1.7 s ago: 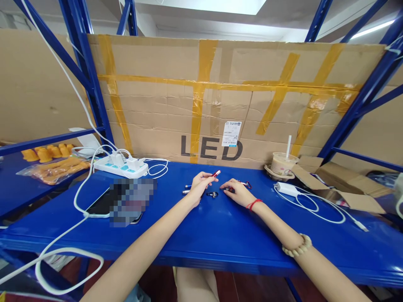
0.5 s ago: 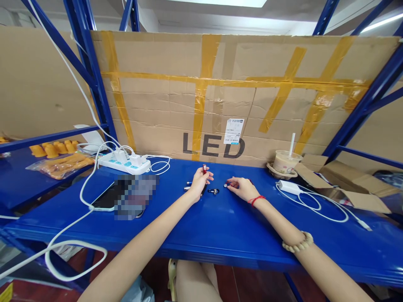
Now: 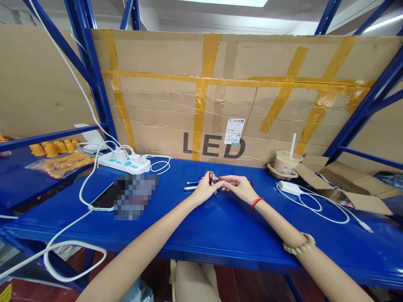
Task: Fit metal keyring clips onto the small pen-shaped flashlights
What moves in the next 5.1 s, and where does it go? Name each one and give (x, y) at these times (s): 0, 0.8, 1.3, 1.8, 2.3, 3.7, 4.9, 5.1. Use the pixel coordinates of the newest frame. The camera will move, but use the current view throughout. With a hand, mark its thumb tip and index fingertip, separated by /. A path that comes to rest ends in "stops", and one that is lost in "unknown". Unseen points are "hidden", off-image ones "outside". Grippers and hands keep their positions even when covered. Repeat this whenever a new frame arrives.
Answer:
right hand: (222, 183)/(218, 178) (221, 183)/(218, 177) (220, 187)/(217, 189) (223, 184)/(219, 186) (227, 179)/(221, 179) (226, 179)/(218, 173) (227, 179)/(222, 177) (226, 178)/(220, 177)

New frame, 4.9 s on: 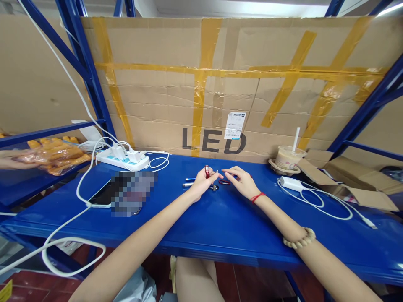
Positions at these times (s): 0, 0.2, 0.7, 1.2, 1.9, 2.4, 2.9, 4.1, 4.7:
red pen flashlight with keyring clip: hidden hidden hidden hidden hidden hidden (239, 176) (222, 172) (218, 172)
left hand: (223, 172)/(211, 174) (226, 176)/(213, 177) (216, 165)/(213, 174) (212, 173)/(211, 179) (213, 177)/(214, 178) (213, 179)/(217, 178) (211, 181)/(216, 179) (222, 179)/(221, 169) (213, 172)/(213, 174)
right hand: (226, 175)/(221, 173) (225, 174)/(219, 173) (226, 173)/(224, 175) (225, 175)/(223, 176) (225, 178)/(224, 180) (223, 183)/(221, 184) (244, 171)/(239, 167) (228, 173)/(223, 171) (228, 171)/(224, 172)

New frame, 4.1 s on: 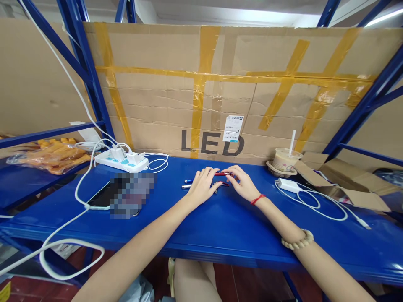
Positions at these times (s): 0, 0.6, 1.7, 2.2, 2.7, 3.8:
red pen flashlight with keyring clip: (221, 174) (217, 174) (214, 174) (217, 174) (213, 179) (220, 181)
left hand: (221, 181)/(220, 171) (212, 174)/(212, 175) (216, 175)/(216, 174) (214, 176)/(215, 176) (219, 177)/(214, 182) (218, 177)/(218, 180)
right hand: (227, 174)/(221, 173) (226, 173)/(222, 173) (227, 173)/(223, 169) (225, 176)/(221, 173) (222, 181)/(219, 180) (220, 184)/(216, 185)

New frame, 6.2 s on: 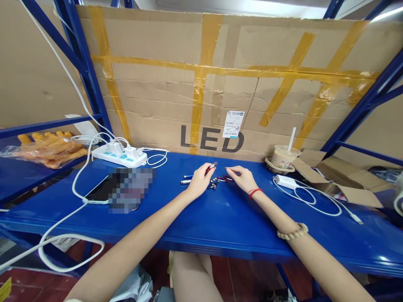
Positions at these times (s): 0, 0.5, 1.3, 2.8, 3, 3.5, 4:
red pen flashlight: (210, 169) (215, 175) (212, 171) (204, 169) (204, 170) hidden hidden
red pen flashlight with keyring clip: (237, 174) hidden hidden (229, 172) stops
left hand: (214, 169)/(216, 168) (218, 176)/(220, 176) (215, 172)/(216, 170) (207, 167)/(210, 164) (206, 168)/(209, 165) (206, 170)/(210, 168) (206, 169)/(211, 168)
right hand: (228, 170)/(224, 170) (222, 172)/(219, 170) (223, 171)/(221, 170) (228, 174)/(225, 171) (228, 178)/(225, 175) stops

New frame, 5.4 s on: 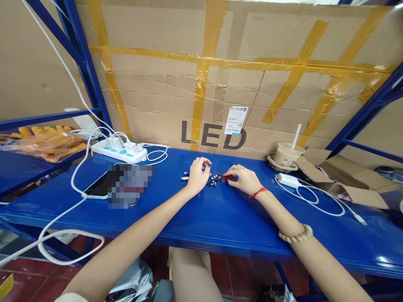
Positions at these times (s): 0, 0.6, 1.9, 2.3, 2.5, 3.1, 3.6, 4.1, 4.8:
left hand: (206, 166)/(211, 165) (206, 167)/(211, 165) (208, 173)/(205, 170) (212, 175)/(205, 174) (212, 178)/(207, 175) (202, 163)/(199, 165) (203, 178)/(198, 178) (208, 171)/(204, 170) (212, 167)/(214, 168)
right hand: (229, 180)/(223, 177) (231, 179)/(224, 177) (233, 178)/(230, 176) (231, 174)/(228, 173) (225, 177)/(223, 175) (227, 177)/(224, 177) (223, 179)/(220, 177) stops

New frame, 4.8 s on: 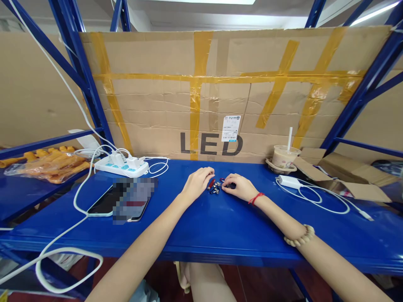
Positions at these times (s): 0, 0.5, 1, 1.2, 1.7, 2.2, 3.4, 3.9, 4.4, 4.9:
left hand: (212, 175)/(215, 176) (210, 176)/(216, 174) (218, 180)/(218, 180) (212, 175)/(212, 173) (215, 179)/(216, 178) (217, 180)/(220, 178) (214, 177)/(216, 173) (219, 181)/(224, 178) (220, 185)/(228, 182) (217, 179)/(223, 178)
right hand: (223, 187)/(223, 188) (223, 184)/(222, 185) (224, 176)/(221, 174) (224, 176)/(222, 176) (224, 177)/(222, 176) (220, 181)/(219, 181) (224, 176)/(223, 176) (224, 179)/(225, 180) (224, 183)/(228, 187) (224, 181)/(222, 177)

